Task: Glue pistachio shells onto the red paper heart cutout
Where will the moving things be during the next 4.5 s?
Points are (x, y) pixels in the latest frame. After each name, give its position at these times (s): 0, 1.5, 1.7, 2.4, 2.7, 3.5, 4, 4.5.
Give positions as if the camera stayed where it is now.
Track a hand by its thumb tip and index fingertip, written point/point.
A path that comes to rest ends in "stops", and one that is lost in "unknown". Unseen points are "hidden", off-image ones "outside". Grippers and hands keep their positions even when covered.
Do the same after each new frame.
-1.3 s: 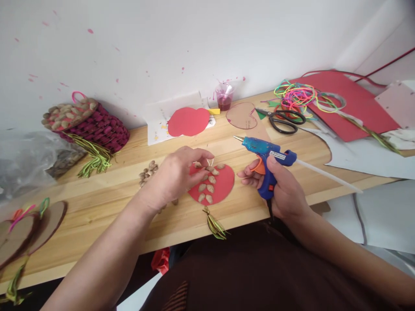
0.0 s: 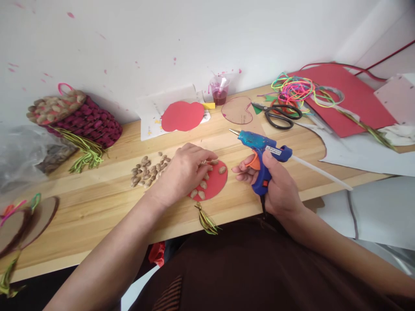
left hand: (206, 164)/(216, 160) (211, 158)/(219, 157) (214, 162)/(221, 162) (202, 150)/(209, 148) (161, 141)/(159, 147) (138, 161)/(144, 157) (136, 156)/(139, 156) (128, 155)/(138, 153)
right hand: (266, 149)/(248, 162) (264, 148)/(247, 162) (264, 148)/(247, 162) (264, 149)/(247, 161) (259, 149)/(246, 162) (261, 157)/(243, 158) stops

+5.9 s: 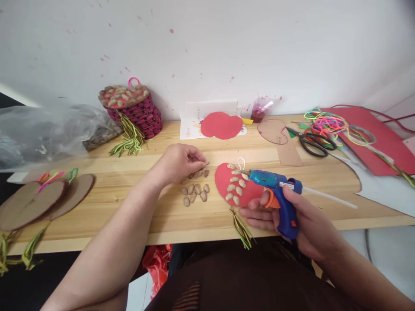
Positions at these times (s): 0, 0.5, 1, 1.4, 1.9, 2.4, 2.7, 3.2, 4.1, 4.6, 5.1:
blue hot glue gun: (278, 186) (287, 171) (290, 172) (289, 171) (287, 171) (289, 170) (288, 171) (288, 171) (297, 175) (300, 182) (300, 182)
pistachio shell: (207, 163) (221, 165) (225, 164) (223, 165) (223, 165) (224, 163) (225, 164) (226, 164) (236, 155) (240, 158) (240, 158)
left hand: (204, 164)/(204, 163) (220, 165)/(218, 167) (221, 163)/(219, 165) (211, 153)/(212, 156) (204, 146)/(203, 153) (220, 165)/(223, 161) (223, 165)/(224, 165) (223, 165)/(222, 166) (236, 155)/(233, 155) (240, 159)/(235, 156) (240, 160)/(236, 158)
right hand: (280, 187)/(269, 202) (291, 172)/(276, 184) (293, 173)/(280, 186) (293, 173)/(279, 185) (293, 172)/(276, 183) (292, 173)/(276, 185) (292, 171)/(280, 187) (291, 173)/(276, 186) (292, 185)/(274, 199) (291, 195)/(280, 212) (290, 194)/(282, 212)

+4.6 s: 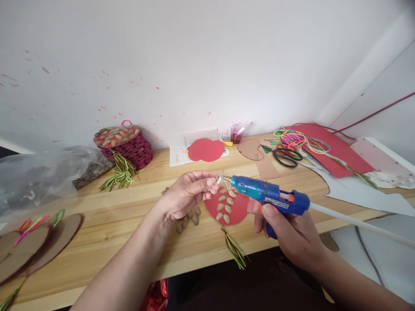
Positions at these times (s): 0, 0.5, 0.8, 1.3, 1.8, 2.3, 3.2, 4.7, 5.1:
blue hot glue gun: (267, 194) (267, 194) (267, 193) (267, 193) (266, 193) (273, 193) (263, 201) stops

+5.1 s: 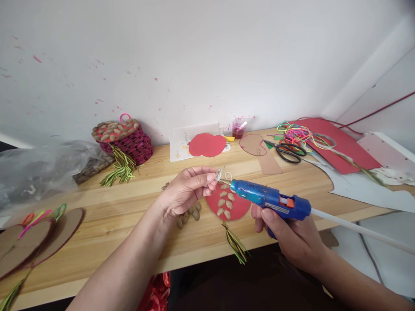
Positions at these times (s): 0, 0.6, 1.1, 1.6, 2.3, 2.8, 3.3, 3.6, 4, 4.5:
blue hot glue gun: (268, 198) (270, 184) (265, 171) (256, 172) (254, 177) stops
pistachio shell: (219, 175) (215, 174) (213, 181) stops
left hand: (217, 177)/(217, 173) (216, 176)/(214, 173) (211, 182)/(210, 182) (210, 182)/(212, 182) (209, 182)/(212, 183) (210, 181)/(212, 182) (208, 183)/(213, 180) (210, 178)/(211, 180) (212, 180)/(211, 182) (209, 177)/(211, 178)
right hand: (261, 210)/(258, 221) (266, 190)/(256, 199) (271, 168)/(253, 181) (260, 171)/(246, 185) (257, 178)/(246, 190) stops

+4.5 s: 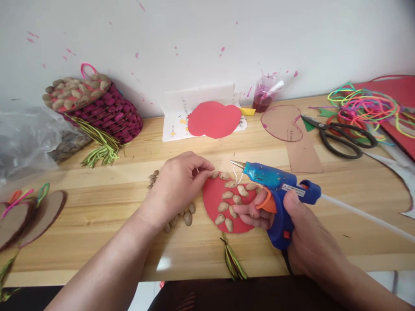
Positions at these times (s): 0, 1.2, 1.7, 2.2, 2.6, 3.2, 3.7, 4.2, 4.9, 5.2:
blue hot glue gun: (280, 183) (278, 185) (280, 183) (282, 187) (284, 188) (341, 200) (366, 214) (371, 216) (375, 215) (410, 253)
pistachio shell: (251, 187) (251, 187) (251, 187) (251, 187) (251, 187) (251, 187) (250, 185) (250, 182) (263, 189) (267, 226)
left hand: (209, 170)/(213, 171) (211, 171)/(215, 178) (209, 172)/(214, 177) (202, 172)/(214, 171) (221, 192)/(230, 185) (212, 188)/(228, 181) (252, 186)/(249, 189) (247, 181)/(248, 182) (274, 197)/(261, 188) (285, 245)/(265, 229)
right hand: (282, 190)/(261, 199) (283, 186)/(261, 202) (286, 186)/(262, 200) (287, 183)/(270, 203) (288, 184)/(267, 204) (357, 199)/(309, 212) (382, 218)/(327, 225) (392, 220)/(333, 229) (391, 221)/(332, 225) outside/(342, 253)

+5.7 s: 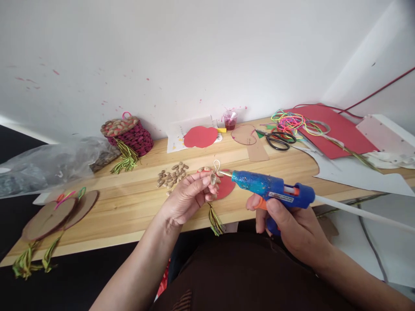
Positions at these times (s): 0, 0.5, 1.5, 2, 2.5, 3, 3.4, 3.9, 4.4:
blue hot glue gun: (270, 188) (262, 193) (264, 199) (264, 198) (264, 199) (262, 200) stops
pistachio shell: (213, 179) (215, 187) (212, 187) (212, 187) (215, 188) (206, 182) stops
left hand: (214, 178)/(214, 184) (215, 187)/(217, 189) (210, 186)/(214, 184) (210, 186)/(214, 186) (214, 188)/(216, 189) (204, 180)/(205, 189) stops
right hand: (266, 197)/(254, 207) (260, 202)/(245, 213) (260, 211)/(254, 222) (259, 210)/(252, 221) (259, 210)/(250, 220) (259, 210)/(248, 219) (255, 213)/(252, 226) stops

